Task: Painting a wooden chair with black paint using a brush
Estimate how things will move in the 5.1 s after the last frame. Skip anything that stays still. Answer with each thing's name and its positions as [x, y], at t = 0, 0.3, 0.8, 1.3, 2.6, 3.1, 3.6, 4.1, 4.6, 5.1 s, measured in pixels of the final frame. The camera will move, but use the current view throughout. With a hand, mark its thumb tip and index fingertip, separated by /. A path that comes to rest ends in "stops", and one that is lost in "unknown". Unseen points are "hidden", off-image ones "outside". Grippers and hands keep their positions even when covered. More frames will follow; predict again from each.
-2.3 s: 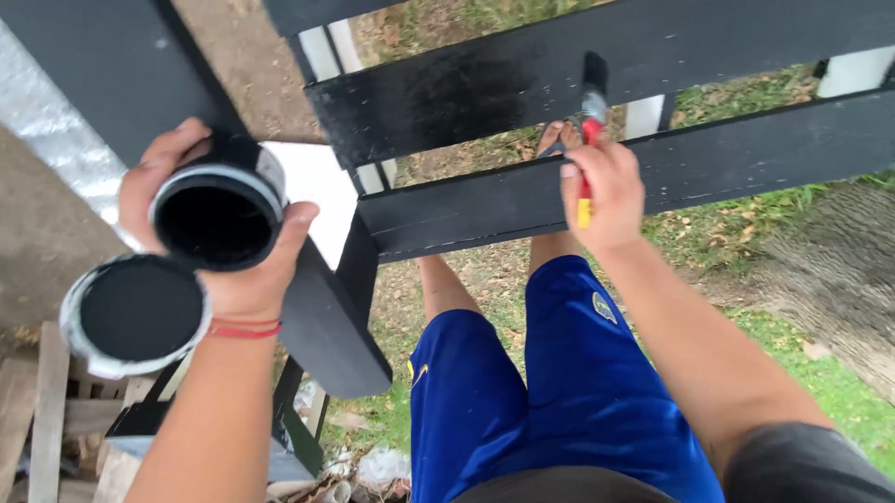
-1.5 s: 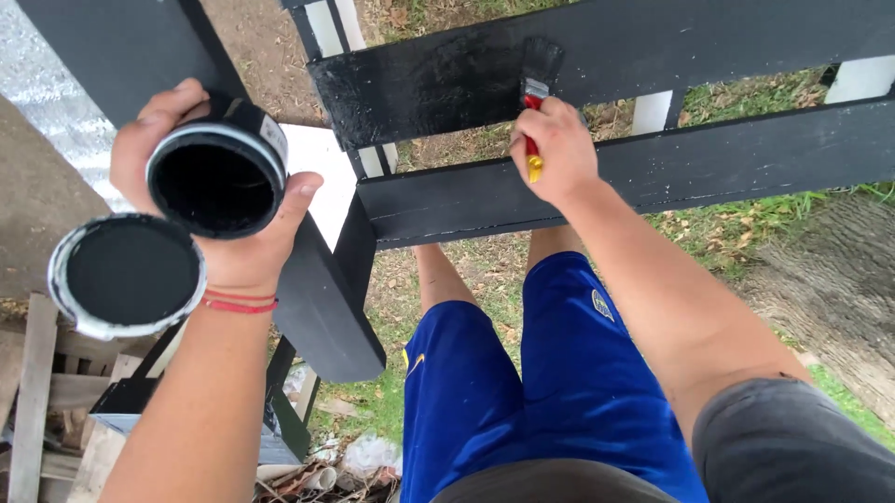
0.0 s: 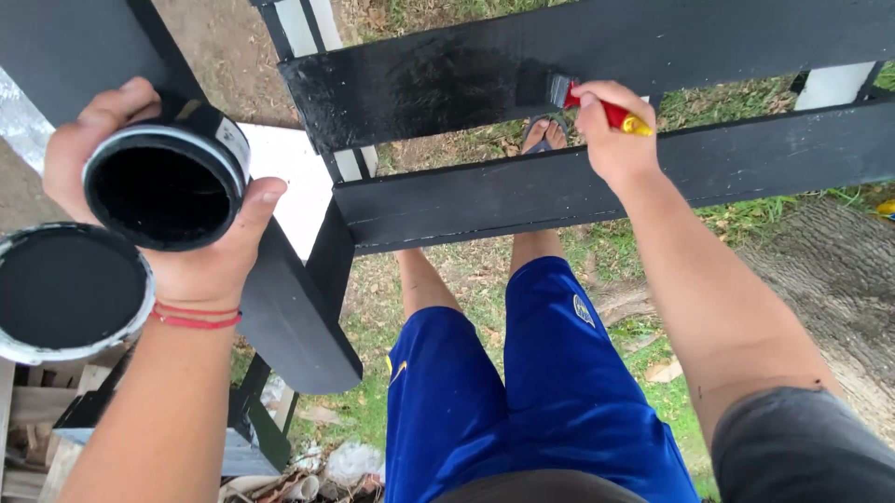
black paint jar with attached lid: [169, 177] [167, 170] [171, 171] [168, 169] [172, 168] [175, 170] [173, 168] [167, 174] [182, 172] [207, 156]
paintbrush with red and yellow handle: [582, 96] [596, 91] [529, 124] [550, 117] [635, 116] [574, 119] [578, 139] [585, 96] stops
left hand: [279, 200]/[153, 140] [279, 194]/[132, 121] [278, 195]/[115, 116] [278, 191]/[113, 114] [280, 192]/[116, 108] [284, 189]/[121, 108] [285, 190]/[119, 109] [273, 193]/[110, 114] [273, 187]/[127, 104] [291, 189]/[177, 113]
right hand: [588, 97]/[573, 93] [602, 94]/[586, 91] [520, 141]/[513, 146] [541, 140]/[535, 127] [610, 134]/[608, 124] [555, 152]/[549, 140] [576, 169]/[581, 162] [593, 108]/[587, 137] [601, 103]/[591, 125] [585, 125]/[596, 94]

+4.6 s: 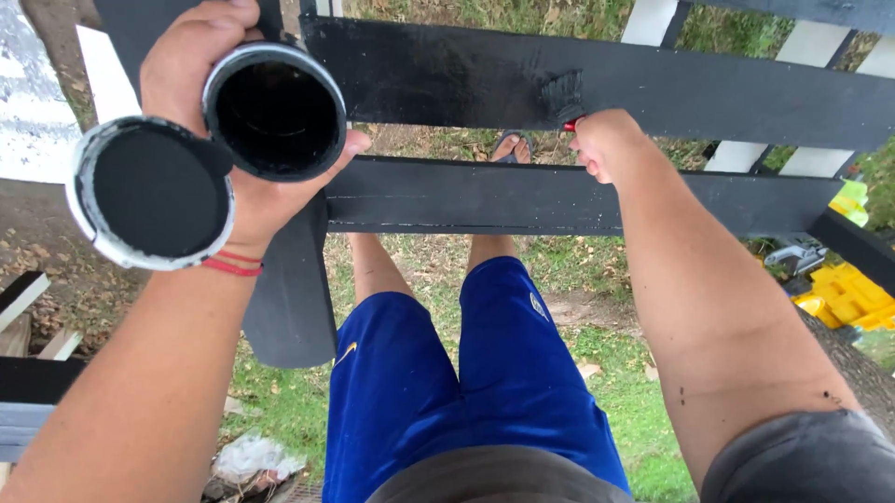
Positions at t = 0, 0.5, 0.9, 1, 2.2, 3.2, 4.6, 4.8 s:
black paint jar with attached lid: [274, 110] [279, 100] [273, 90] [274, 89] [267, 96] [275, 104] [279, 96] [281, 96]
paintbrush with red and yellow handle: [572, 122] [577, 127] [574, 116] [575, 119] [567, 157] [600, 145] [490, 147] [592, 158]
left hand: [356, 145]/[240, 29] [353, 151]/[258, 50] [346, 133]/[273, 53] [347, 130]/[276, 54] [348, 131]/[233, 6] [351, 141]/[240, 32] [360, 132]/[244, 19] [362, 130]/[244, 20]
right hand: [585, 133]/[574, 150] [577, 148]/[587, 124] [571, 147]/[587, 138] [578, 153]/[586, 139] [568, 177]/[561, 169] [614, 164]/[607, 184] [501, 171]/[487, 185] [594, 182]/[578, 179]

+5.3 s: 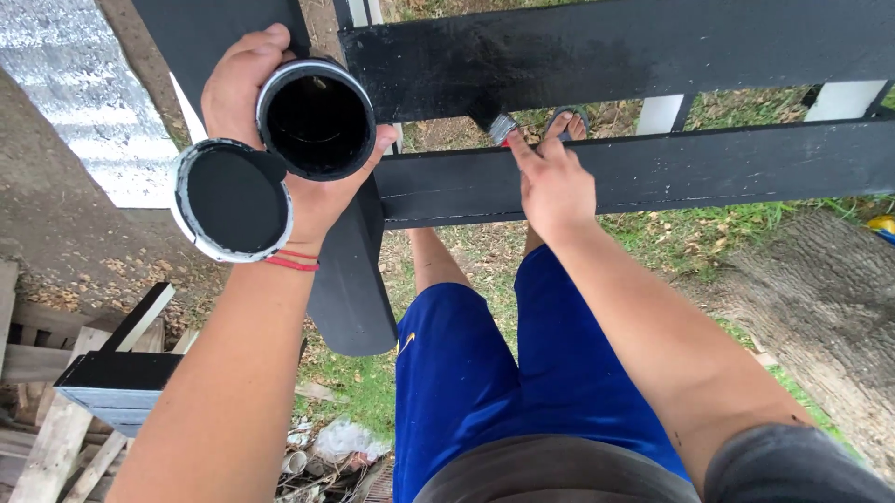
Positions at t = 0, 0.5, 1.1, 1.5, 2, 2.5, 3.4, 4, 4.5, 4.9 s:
black paint jar with attached lid: [316, 119] [316, 120] [316, 114] [317, 122] [317, 120] [328, 124] [316, 134] [336, 144] hidden hidden
paintbrush with red and yellow handle: [509, 137] [585, 130] [585, 141] [548, 132] [597, 32] [500, 45] [683, 151] [830, 331] outside outside
left hand: [390, 140]/[281, 60] [389, 140]/[282, 60] [387, 138]/[277, 52] [392, 136]/[281, 55] [388, 138]/[282, 64] [391, 136]/[289, 65] [387, 158]/[283, 73] [409, 171]/[303, 88] unknown
right hand: [536, 169]/[520, 131] [601, 161]/[585, 129] [595, 176]/[581, 139] [569, 155]/[542, 131] [624, 69]/[594, 43] [545, 75]/[514, 72] [690, 186]/[672, 176] [811, 353]/[820, 327] outside outside

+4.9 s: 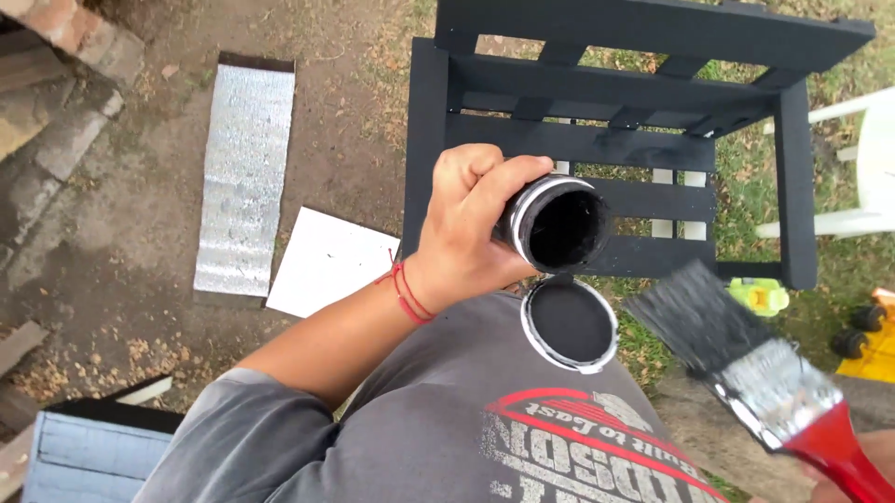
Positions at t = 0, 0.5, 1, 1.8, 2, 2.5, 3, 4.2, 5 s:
black paint jar with attached lid: [551, 221] [567, 246] [550, 241] [557, 255] [559, 253] [571, 263] [564, 229] [587, 225] [574, 218]
paintbrush with red and yellow handle: [811, 426] [699, 395] [666, 375] [639, 348] [637, 346] [647, 349] [735, 263] [664, 292] [670, 284]
left hand: [567, 224]/[545, 166] [571, 237]/[562, 191] [559, 236]/[543, 186] [547, 239]/[547, 198] [556, 247]/[552, 198] [573, 256]/[565, 202] [562, 254]/[570, 183] [591, 229]/[585, 169] [584, 231]/[571, 165]
right hand: [863, 390]/[795, 404] [803, 464]/[728, 440] [737, 466]/[720, 426] [622, 381]/[651, 341] [612, 371]/[647, 339] [620, 364]/[656, 327] [840, 266]/[795, 295] [653, 304]/[668, 280] [677, 299]/[693, 270]

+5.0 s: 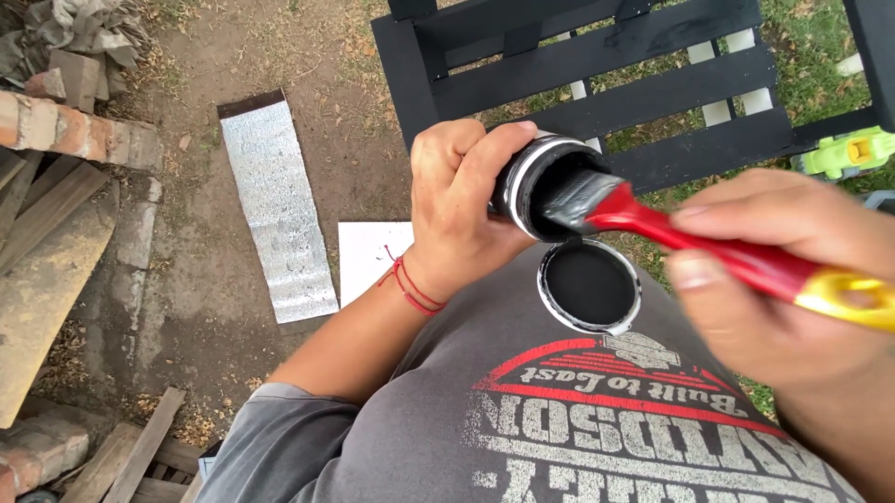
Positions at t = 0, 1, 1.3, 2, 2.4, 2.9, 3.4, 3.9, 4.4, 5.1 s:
black paint jar with attached lid: [551, 184] [474, 111] [457, 134] [438, 107] [440, 96] stops
paintbrush with red and yellow handle: [671, 235] [842, 31] [738, 46] [597, 111] [577, 119] [585, 105] [543, 120] [585, 101] [519, 133] [525, 129]
left hand: [569, 193]/[526, 131] [511, 127]/[467, 87] [482, 140]/[447, 117] [447, 127]/[437, 89] [455, 112]/[434, 81] stops
right hand: [681, 251]/[695, 210] [877, 38]/[869, 26] [757, 49]/[761, 35] [606, 113]/[601, 109] [581, 120]/[576, 118] [588, 109]/[584, 109] [544, 126]/[542, 124] [591, 104]/[585, 102] [524, 136]/[523, 137] [528, 133]/[527, 134]

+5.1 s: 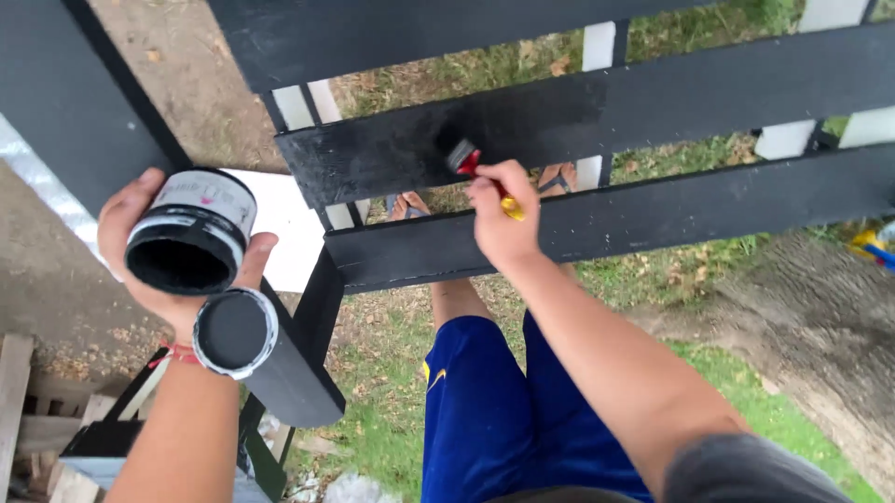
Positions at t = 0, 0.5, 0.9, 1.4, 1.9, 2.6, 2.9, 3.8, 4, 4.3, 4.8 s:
black paint jar with attached lid: [192, 232] [196, 231] [207, 233] [210, 231] [210, 238] [210, 239] [196, 241] [197, 237] [210, 231] stops
paintbrush with red and yellow handle: [473, 168] [546, 135] [672, 97] [605, 124] [688, 96] [610, 159] [643, 124] [564, 160] [627, 153] [620, 157] [605, 186]
left hand: [267, 239]/[140, 197] [269, 237]/[147, 200] [278, 240]/[164, 206] [281, 237]/[173, 198] [277, 237]/[173, 202] [276, 241]/[165, 213] [253, 240]/[144, 251] [242, 254]/[164, 209] [271, 237]/[163, 213] [269, 237]/[163, 206] [273, 239]/[170, 198]
right hand: [477, 180]/[474, 185] [544, 165]/[540, 164] [676, 119]/[665, 112] [618, 139]/[617, 133] [696, 102]/[692, 105] [635, 161]/[624, 166] [656, 139]/[649, 138] [569, 181]/[563, 178] [629, 168]/[623, 165] [612, 193]/[607, 204] [608, 211]/[604, 206]

